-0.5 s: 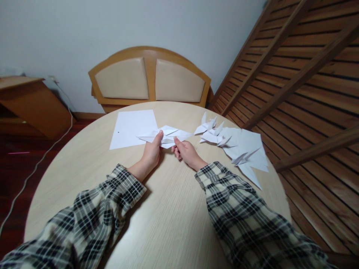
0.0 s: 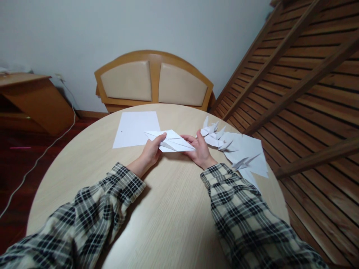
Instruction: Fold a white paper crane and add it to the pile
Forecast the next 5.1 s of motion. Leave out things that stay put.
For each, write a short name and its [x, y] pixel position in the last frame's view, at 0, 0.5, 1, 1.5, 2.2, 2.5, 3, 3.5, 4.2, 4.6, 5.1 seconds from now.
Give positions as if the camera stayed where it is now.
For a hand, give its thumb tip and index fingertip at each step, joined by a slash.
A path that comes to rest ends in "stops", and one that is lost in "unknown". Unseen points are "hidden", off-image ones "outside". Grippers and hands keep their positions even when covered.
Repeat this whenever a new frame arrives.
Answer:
partly folded white paper crane: [171, 141] [175, 144] [175, 139] [177, 133] [168, 134] [173, 147] [179, 133] [164, 135] [169, 138] [170, 137] [172, 137]
left hand: [167, 135]/[167, 134] [169, 133]/[172, 140] [173, 139]/[172, 143] [171, 138]/[165, 135] [170, 139]/[170, 141] [170, 144]/[169, 147] [181, 149]/[181, 142] [163, 134]/[164, 133] [169, 139]/[173, 138] [169, 138]/[177, 138] [171, 139]/[179, 138]
right hand: [198, 128]/[180, 137] [180, 141]/[181, 143] [180, 141]/[181, 141] [180, 139]/[183, 139] [179, 142]/[176, 138] [179, 139]/[176, 141] [184, 136]/[185, 135] [170, 148]/[173, 149] [171, 148]/[171, 147] [174, 143]/[175, 145] [175, 141]/[179, 145]

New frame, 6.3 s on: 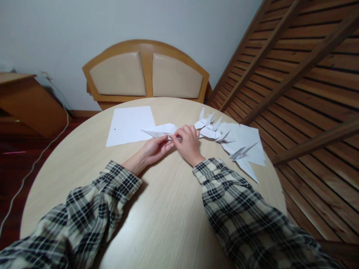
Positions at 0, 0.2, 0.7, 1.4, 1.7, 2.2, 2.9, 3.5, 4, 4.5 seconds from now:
partly folded white paper crane: [167, 132] [167, 132] [168, 130] [165, 127] [165, 127] [166, 127] [172, 124] [169, 126] stops
left hand: [168, 137]/[173, 134] [168, 137]/[172, 134] [168, 135]/[173, 133] [165, 132]/[170, 133] [165, 132]/[170, 132] [166, 133]/[170, 133] [165, 129]/[167, 142] [169, 131]/[169, 145] [167, 134]/[166, 148] [168, 134]/[165, 147]
right hand: [172, 135]/[175, 139] [171, 135]/[175, 139] [172, 134]/[176, 132] [172, 129]/[169, 141] [173, 130]/[174, 139] [173, 129]/[175, 140] [179, 126]/[178, 134] [177, 128]/[175, 136] [172, 131]/[171, 141] [170, 132]/[171, 145]

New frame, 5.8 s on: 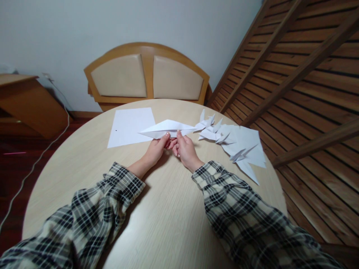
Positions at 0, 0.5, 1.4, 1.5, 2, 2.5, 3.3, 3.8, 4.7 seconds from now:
partly folded white paper crane: [169, 129] [169, 128] [168, 127] [166, 127] [167, 139] [173, 136] stops
left hand: [169, 133]/[167, 146] [164, 130]/[166, 147] [168, 132]/[168, 138] [165, 131]/[165, 136] [163, 136]/[164, 139] [171, 137]/[172, 138] [167, 132]/[171, 132] [161, 130]/[164, 130] [164, 131]/[168, 132]
right hand: [178, 129]/[172, 141] [179, 129]/[173, 141] [170, 135]/[168, 147] [166, 140]/[166, 148] [182, 128]/[175, 137] [177, 132]/[178, 136] [172, 136]/[173, 138] [183, 130]/[188, 129] [172, 146]/[172, 138]

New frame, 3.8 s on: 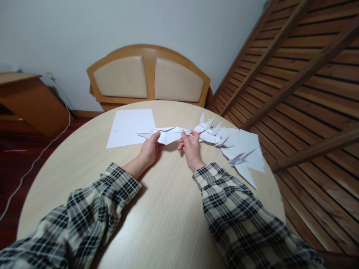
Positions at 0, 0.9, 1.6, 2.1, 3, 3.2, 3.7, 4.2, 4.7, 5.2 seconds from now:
left hand: [160, 131]/[163, 132] [163, 133]/[167, 133] [166, 135]/[170, 137] [169, 136]/[175, 137] [171, 140]/[175, 139] [171, 140]/[175, 139] [170, 140]/[176, 140] [170, 140]/[175, 141] [174, 142]/[177, 141] [173, 143]/[177, 141]
right hand: [182, 132]/[187, 131] [171, 148]/[171, 140] [171, 147]/[171, 146] [175, 142]/[175, 143] [177, 140]/[178, 143] [177, 140]/[179, 142] stops

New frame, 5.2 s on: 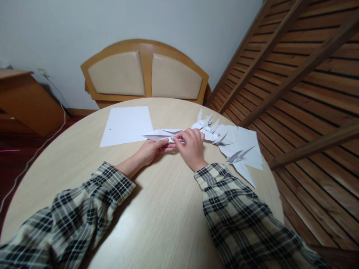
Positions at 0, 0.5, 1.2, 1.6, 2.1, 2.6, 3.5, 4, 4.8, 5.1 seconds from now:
partly folded white paper crane: [170, 135] [170, 136] [169, 134] [169, 134] [168, 133] [167, 128] [169, 130] [170, 131] [171, 132] [174, 130]
right hand: [174, 137]/[177, 139] [174, 137]/[178, 140] [177, 136]/[180, 140] [177, 136]/[179, 139] [177, 136]/[179, 139] [178, 134]/[178, 143] [179, 131]/[177, 143] [174, 134]/[173, 139] [177, 133]/[175, 141] [181, 131]/[178, 140]

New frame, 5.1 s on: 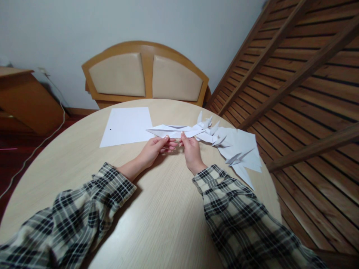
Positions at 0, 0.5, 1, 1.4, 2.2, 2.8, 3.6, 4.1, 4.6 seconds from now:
partly folded white paper crane: [175, 132] [175, 132] [174, 132] [170, 136] [171, 135] [170, 144] [170, 138] [170, 137] [169, 133]
left hand: [170, 136]/[177, 143] [170, 136]/[174, 143] [169, 136]/[174, 146] [172, 141]/[172, 153] [171, 140]/[170, 152] [162, 130]/[170, 143] [172, 141]/[170, 145] [172, 141]/[170, 144] [172, 141]/[173, 142]
right hand: [182, 133]/[179, 142] [182, 133]/[179, 141] [183, 133]/[178, 143] [177, 135]/[175, 147] [179, 134]/[172, 150] [180, 134]/[184, 147] [175, 137]/[178, 136] [175, 137]/[178, 136] [173, 140]/[174, 136]

